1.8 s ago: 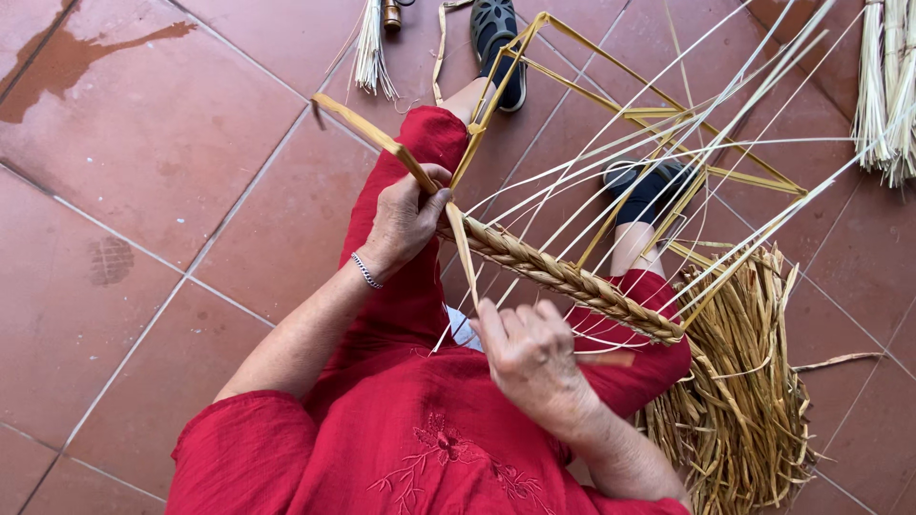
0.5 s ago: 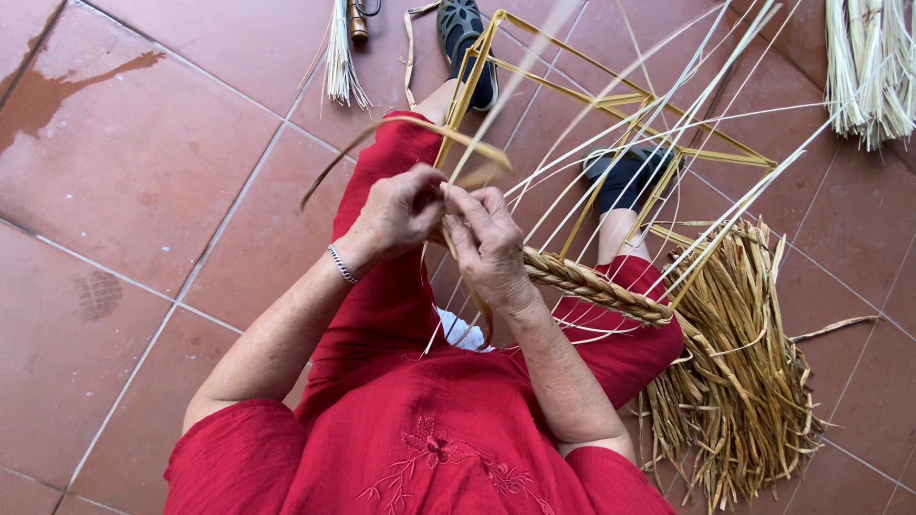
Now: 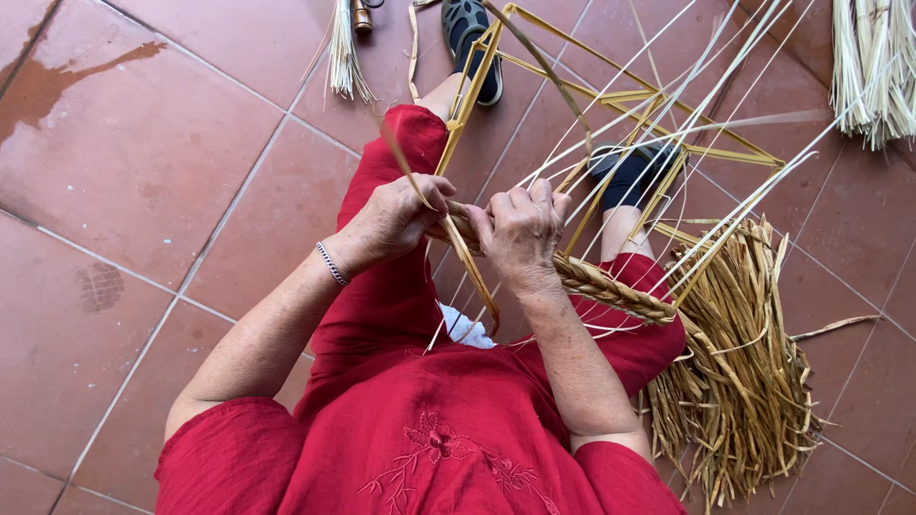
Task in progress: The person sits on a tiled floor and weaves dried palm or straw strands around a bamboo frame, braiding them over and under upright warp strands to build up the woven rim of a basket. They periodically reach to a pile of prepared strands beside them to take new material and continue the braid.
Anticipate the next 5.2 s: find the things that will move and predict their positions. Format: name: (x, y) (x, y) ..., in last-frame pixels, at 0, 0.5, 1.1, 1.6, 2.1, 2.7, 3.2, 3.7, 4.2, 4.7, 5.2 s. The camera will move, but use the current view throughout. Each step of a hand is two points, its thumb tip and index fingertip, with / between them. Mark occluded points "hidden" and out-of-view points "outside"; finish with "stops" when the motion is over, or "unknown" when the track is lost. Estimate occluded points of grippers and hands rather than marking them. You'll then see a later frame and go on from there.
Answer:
bamboo basket frame with braided rim: (587, 183) (590, 181) (584, 180) (583, 179) (582, 184) (504, 160) (455, 162) (473, 156) (576, 184) (589, 186) (584, 186)
dried straw strand: (551, 79) (526, 272) (518, 232) (519, 219) hidden hidden hidden hidden hidden hidden hidden
dried straw strand: hidden hidden hidden hidden hidden hidden (710, 364) (738, 343) (620, 288) hidden hidden
left hand: (440, 216)/(435, 202) (453, 191)/(454, 153) (455, 213)/(472, 209) (481, 217)/(479, 196) (454, 217)/(447, 205) (391, 181)/(395, 162) (317, 173)/(317, 166) (353, 179)/(358, 168) (434, 223)/(437, 211) (447, 245)/(446, 231) (451, 210)/(464, 166)
right hand: (468, 210)/(493, 213) (532, 288)/(545, 292) (530, 244)/(535, 234) (538, 230)/(547, 230) (475, 220)/(501, 224) (692, 303)/(682, 306) (643, 297)/(655, 266) (698, 274)/(716, 270) (504, 245)/(513, 234) (459, 225)/(472, 227) (476, 263)/(482, 246)

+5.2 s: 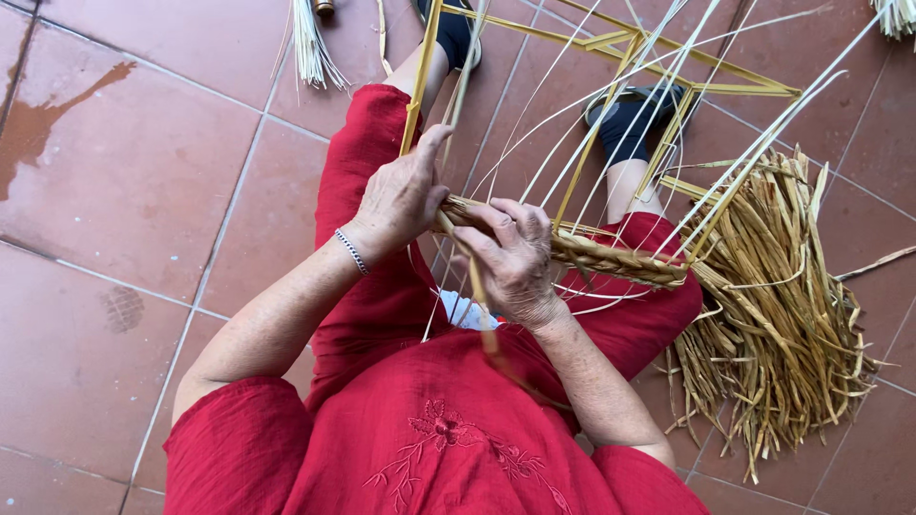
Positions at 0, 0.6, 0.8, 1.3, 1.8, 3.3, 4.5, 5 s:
left hand: (439, 191)/(444, 143) (456, 196)/(454, 184) (446, 187)/(438, 159) (460, 208)/(466, 197) (453, 207)/(446, 192) (470, 203)/(471, 192) (486, 213)/(485, 202) (480, 192)/(482, 178)
right hand: (466, 244)/(469, 226) (485, 204)/(493, 166) (476, 208)/(498, 160) (486, 197)/(491, 180) (484, 218)/(509, 221) (503, 223)/(510, 207) (521, 216)/(528, 164) (578, 210)/(607, 176)

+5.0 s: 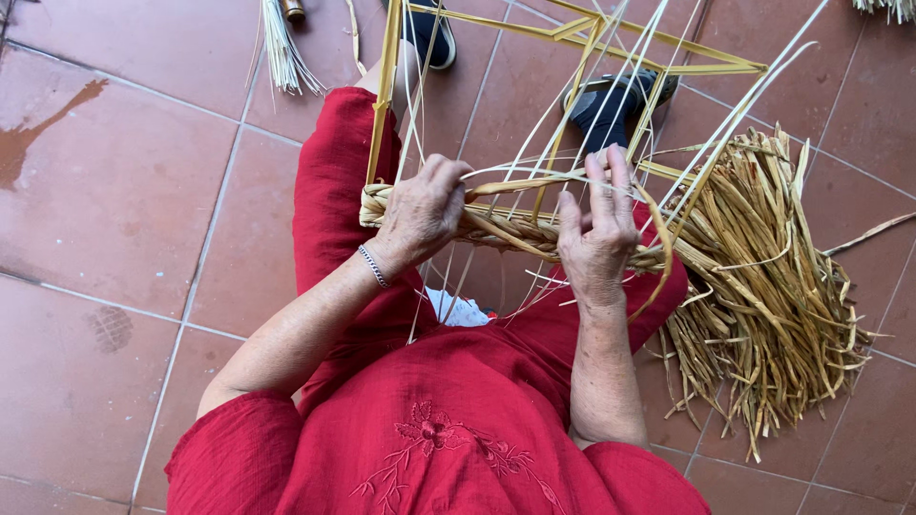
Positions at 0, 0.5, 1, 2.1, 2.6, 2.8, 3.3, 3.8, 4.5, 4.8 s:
bamboo basket frame with braided rim: (537, 136) (539, 137) (539, 137) (538, 138) (538, 137) (538, 136) (539, 134) (535, 131) (476, 137) (459, 125)
left hand: (463, 189)/(464, 175) (453, 197)/(450, 187) (448, 237)/(443, 229) (468, 198)/(470, 148) (481, 215)/(482, 202) (467, 193)/(469, 173) (483, 216)/(487, 199) (473, 216)/(465, 203) (415, 193)/(416, 166) (378, 201)/(382, 179)
right hand: (562, 201)/(588, 165) (633, 217)/(644, 207) (461, 219)/(480, 209) (490, 247)/(512, 221) (562, 211)/(576, 197) (506, 196)/(511, 173) (495, 202)/(499, 189) (498, 211)/(526, 215) (691, 239)/(687, 240) (667, 215)/(682, 191)

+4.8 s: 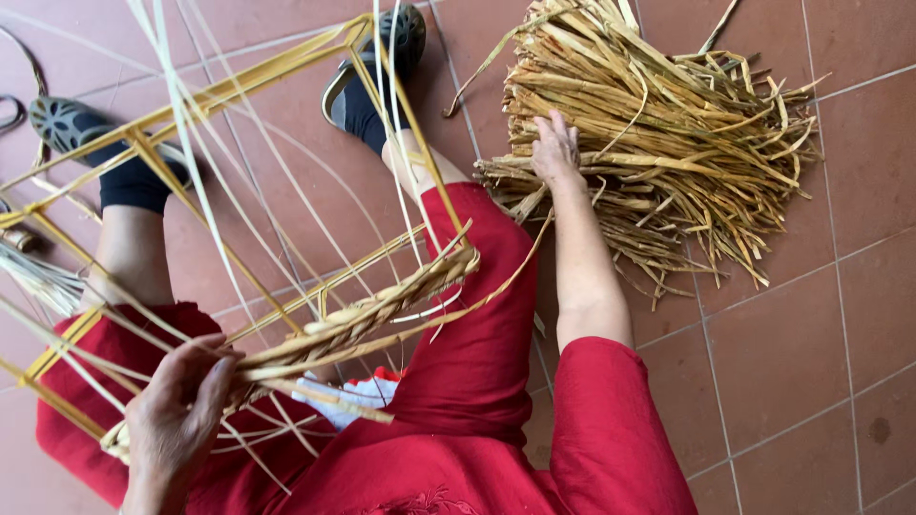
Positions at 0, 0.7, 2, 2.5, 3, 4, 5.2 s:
bamboo basket frame with braided rim: (250, 229) (248, 221) (298, 213) (303, 206) (300, 208) (297, 211) (293, 214)
dried straw strand: (637, 160) (642, 129) (493, 271) (502, 252) (515, 245) (517, 250) (538, 288)
left hand: (226, 363)/(219, 337) (259, 350)/(248, 330) (313, 285)/(265, 246) (343, 305)/(330, 283) (321, 286)/(311, 281) (343, 282)/(329, 275) (356, 298)/(335, 264)
right hand: (527, 130)/(524, 97) (563, 118)/(572, 102) (360, 300)/(353, 292) (393, 319)/(388, 306) (335, 298)/(323, 305) (352, 279)/(347, 260) (434, 314)/(437, 301)

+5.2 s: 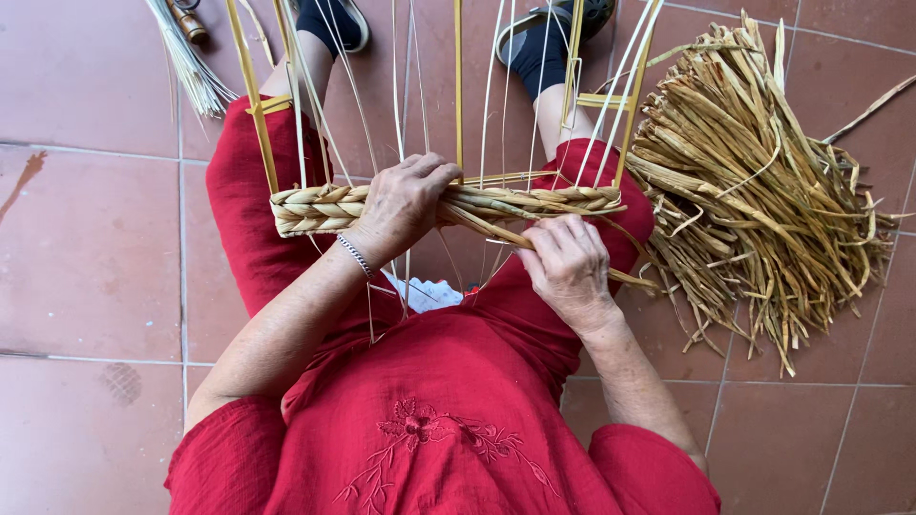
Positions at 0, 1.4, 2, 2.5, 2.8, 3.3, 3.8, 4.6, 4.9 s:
dried straw strand: (608, 272) (480, 88) (500, 109) (508, 157) (627, 168) (664, 241) (609, 226) (595, 224) (598, 223)
left hand: (454, 205)/(458, 163) (404, 173)/(415, 157) (282, 158)/(277, 171) (284, 152)/(282, 158) (277, 155)/(275, 156) (273, 156)/(269, 150) (455, 162)/(450, 158) (452, 202)/(472, 161) (451, 209)/(475, 157)
right hand: (516, 249)/(528, 236) (499, 148)/(506, 158) (552, 194)/(531, 201) (560, 238)/(550, 230) (683, 225)/(662, 218) (744, 242)/(721, 235) (521, 235)/(522, 213) (484, 242)/(487, 203) (479, 246)/(490, 196)

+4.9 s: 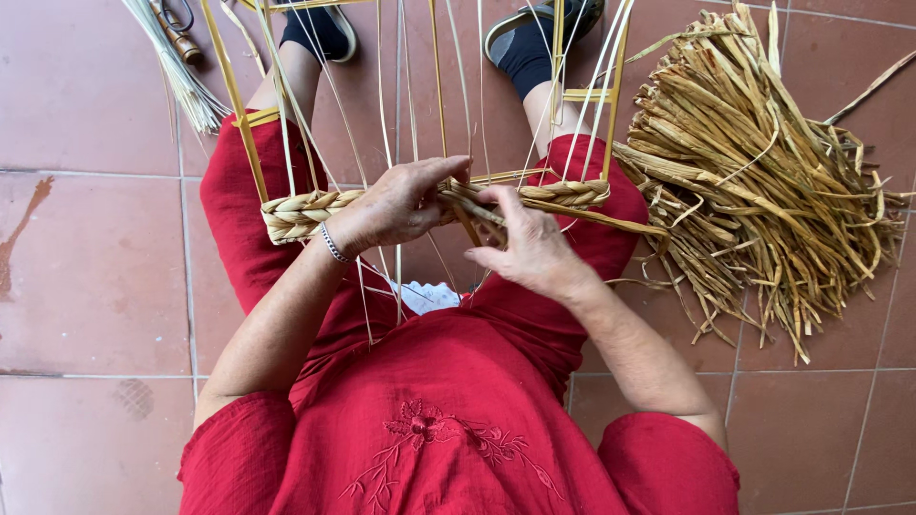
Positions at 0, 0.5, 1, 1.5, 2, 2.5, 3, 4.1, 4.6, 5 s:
bamboo basket frame with braided rim: (426, 107) (428, 105) (428, 105) (428, 105) (423, 109) (392, 105) (378, 108) (373, 109) (372, 121) (381, 100)
dried straw strand: (594, 217) (615, 223) (568, 228) (614, 218) (557, 251) (530, 248) (514, 271) (522, 277) (513, 285) (532, 267)
left hand: (447, 211)/(467, 158) (472, 209)/(478, 154) (485, 209)/(482, 148) (467, 211)/(455, 192) (466, 174)/(460, 116) (433, 171)/(416, 117) (403, 195)/(401, 186) (402, 205)/(400, 196) (400, 221)/(398, 211) (412, 199)/(412, 183)
right hand: (476, 247)/(484, 196) (493, 197)/(485, 176) (503, 179)/(514, 175) (475, 185)/(497, 172) (556, 211)/(562, 202) (614, 184)/(618, 188) (639, 151)/(640, 129) (624, 141)/(635, 132) (668, 141)/(683, 94) (668, 127)/(678, 108)

